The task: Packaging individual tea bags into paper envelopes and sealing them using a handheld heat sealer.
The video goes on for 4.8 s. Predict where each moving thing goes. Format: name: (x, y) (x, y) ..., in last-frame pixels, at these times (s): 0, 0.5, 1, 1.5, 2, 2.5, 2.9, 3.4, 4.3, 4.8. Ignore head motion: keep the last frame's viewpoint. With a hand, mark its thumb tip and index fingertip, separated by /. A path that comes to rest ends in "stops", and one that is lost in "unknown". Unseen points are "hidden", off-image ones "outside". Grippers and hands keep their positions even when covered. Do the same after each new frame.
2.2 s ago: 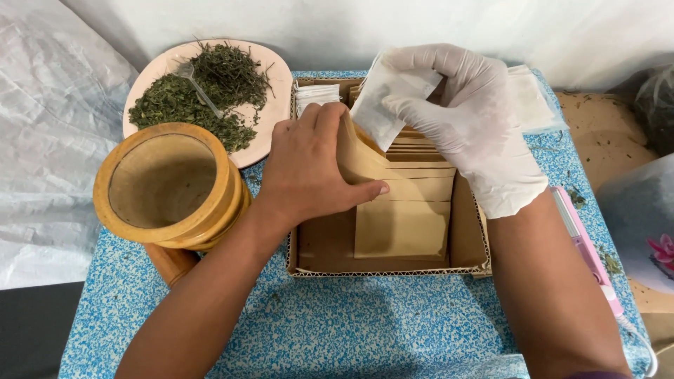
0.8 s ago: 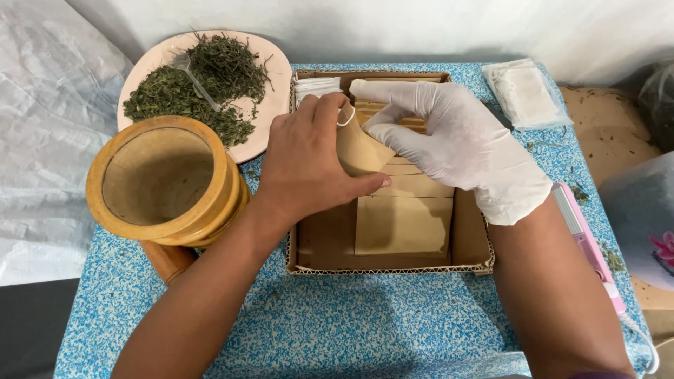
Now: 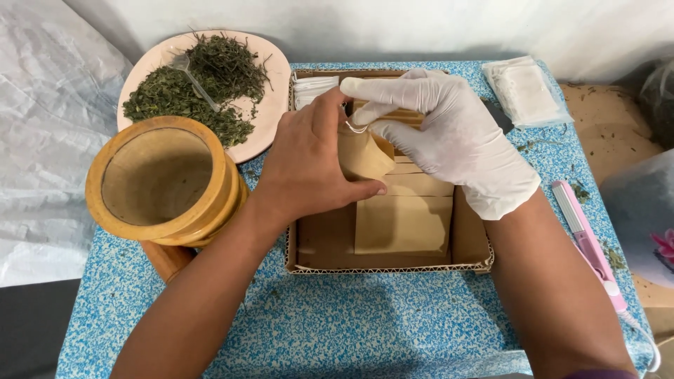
brown paper envelope: (363, 153) (359, 146) (355, 142) (353, 140) (357, 132) (356, 118) (355, 118) (353, 119) (356, 122) (357, 133)
left hand: (384, 189)/(350, 112) (384, 181)/(350, 108) (381, 176)/(344, 102) (381, 178)/(344, 100) (382, 183)/(350, 91) (375, 160)/(334, 90) (380, 160)/(335, 92) (380, 169)/(333, 91) (382, 170)/(339, 103) (388, 177)/(337, 111)
right hand: (373, 121)/(346, 86) (375, 120)/(353, 86) (385, 134)/(355, 77) (383, 140)/(361, 54) (377, 139)/(364, 52) (377, 138)/(369, 44) (365, 135)/(355, 57) (375, 137)/(356, 53) (379, 133)/(362, 42) (364, 140)/(347, 82)

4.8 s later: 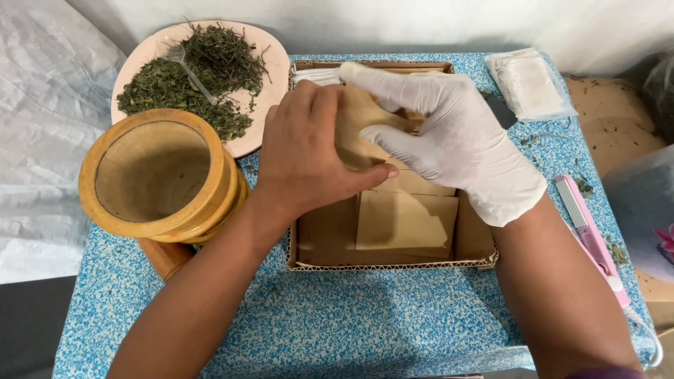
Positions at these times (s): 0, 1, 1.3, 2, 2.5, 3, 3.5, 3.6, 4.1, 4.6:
brown paper envelope: (360, 126) (347, 135) (348, 134) (348, 136) (349, 137) (354, 145) (357, 150) stops
left hand: (391, 172)/(339, 104) (379, 159)/(331, 101) (376, 163)/(329, 115) (377, 164)/(333, 118) (378, 171)/(331, 120) (384, 179)/(346, 103) (391, 178)/(355, 82) (397, 171)/(367, 69) (568, 246)/(558, 129) (591, 283)/(603, 203)
right hand: (367, 133)/(350, 72) (373, 127)/(342, 104) (353, 142)/(338, 81) (365, 140)/(342, 82) (370, 154)/(337, 88) (373, 144)/(347, 76) (391, 129)/(376, 73) (404, 131)/(393, 75) (577, 186)/(617, 112) (552, 250)/(595, 204)

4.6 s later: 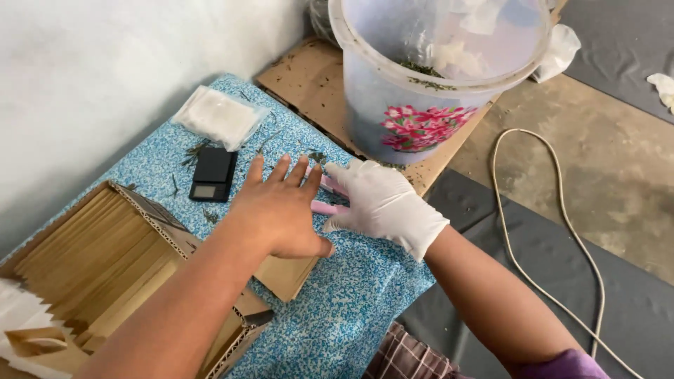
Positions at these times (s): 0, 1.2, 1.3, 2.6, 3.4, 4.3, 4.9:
brown paper envelope: (47, 351) (47, 351) (47, 351) (55, 354) (57, 368) (74, 354) (68, 355)
pink handheld heat sealer: (329, 197) (21, 307) (3, 311) (17, 334) (13, 349) (26, 325) (28, 330)
left hand: (342, 248)/(317, 171) outside outside (57, 350)/outside (52, 357)/(14, 325) (65, 343)/(60, 337) (58, 339)/(36, 332)
right hand: (329, 226)/(327, 166) (70, 295)/(41, 273) (39, 315)/(36, 286) (37, 320)/(61, 314) (45, 325)/(85, 324) (57, 307)/(79, 301) (56, 312)/(94, 316)

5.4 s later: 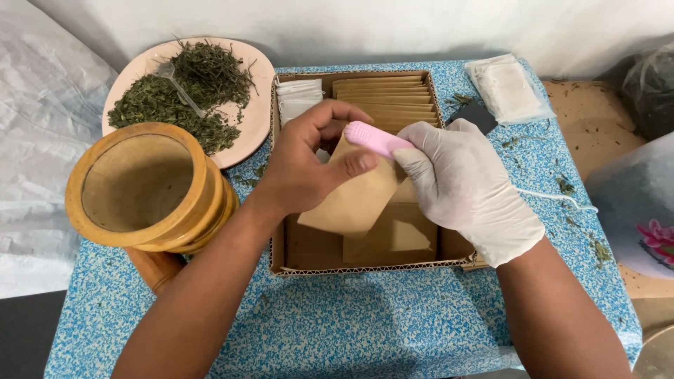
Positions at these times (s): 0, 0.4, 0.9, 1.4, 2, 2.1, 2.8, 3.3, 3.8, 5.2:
brown paper envelope: (352, 186) (349, 189) (352, 195) (352, 197) (355, 199) (355, 200) (356, 197) (360, 206) (353, 212) (358, 184)
pink handheld heat sealer: (391, 145) (381, 146) (382, 151) (382, 160) (382, 160) (381, 160) (381, 153) (378, 157) (428, 105) (383, 144)
left hand: (377, 160)/(369, 126) (366, 145)/(352, 150) (367, 150)/(360, 149) (367, 142)/(336, 172) (368, 144)/(334, 173) (367, 144)/(333, 175) (377, 169)/(341, 174) (370, 184)/(355, 185) (368, 191)/(320, 181) (372, 175)/(360, 95)
right hand: (396, 147)/(401, 165) (387, 146)/(412, 171) (397, 129)/(416, 171) (403, 139)/(409, 150) (394, 138)/(414, 165) (392, 135)/(414, 165) (394, 130)/(425, 170) (397, 131)/(428, 168) (463, 87)/(470, 113) (410, 115)/(427, 158)

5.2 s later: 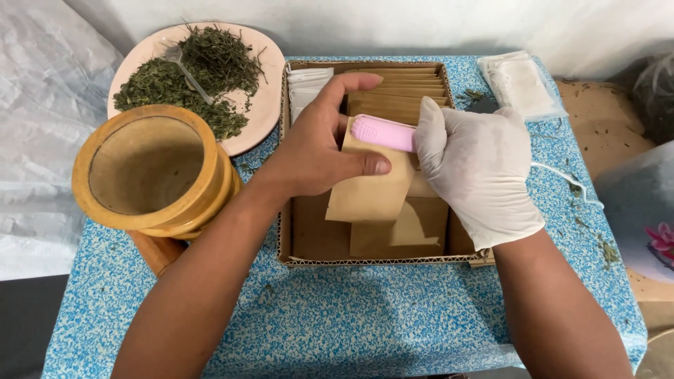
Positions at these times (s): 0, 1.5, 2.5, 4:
left hand: (388, 166)/(378, 84) (390, 170)/(380, 116) (390, 134)/(351, 149) (391, 169)/(391, 127)

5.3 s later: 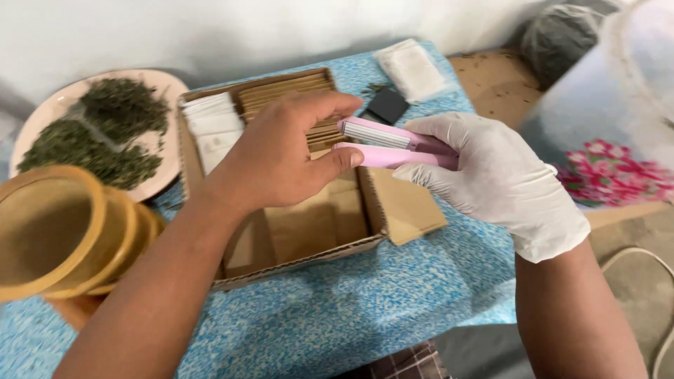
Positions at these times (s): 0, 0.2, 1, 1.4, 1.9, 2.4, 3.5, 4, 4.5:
brown paper envelope: (305, 216) (305, 216) (305, 216) (305, 216) (297, 209) (310, 201) (318, 219) (313, 193) (308, 192)
pink handheld heat sealer: (404, 148) (468, 158) (497, 180) (504, 204) stops
bunch of brown paper envelopes: (345, 200) (345, 200) (345, 200) (345, 200) (345, 200) (345, 200) (314, 183) stops
left hand: (359, 156)/(359, 102) (420, 162)/(423, 126) (452, 163)/(462, 157) (333, 159)/(329, 112) (280, 214)/(250, 184) (291, 192)/(284, 160) (307, 246)/(284, 203) (288, 208)/(277, 175) (296, 209)/(269, 150)
right hand: (403, 170)/(402, 139) (453, 180)/(467, 148) (472, 205)/(511, 176) (386, 181)/(390, 144) (315, 201)/(298, 160) (324, 194)/(285, 125) (345, 220)/(339, 196) (345, 183)/(343, 170) (334, 192)/(344, 156)

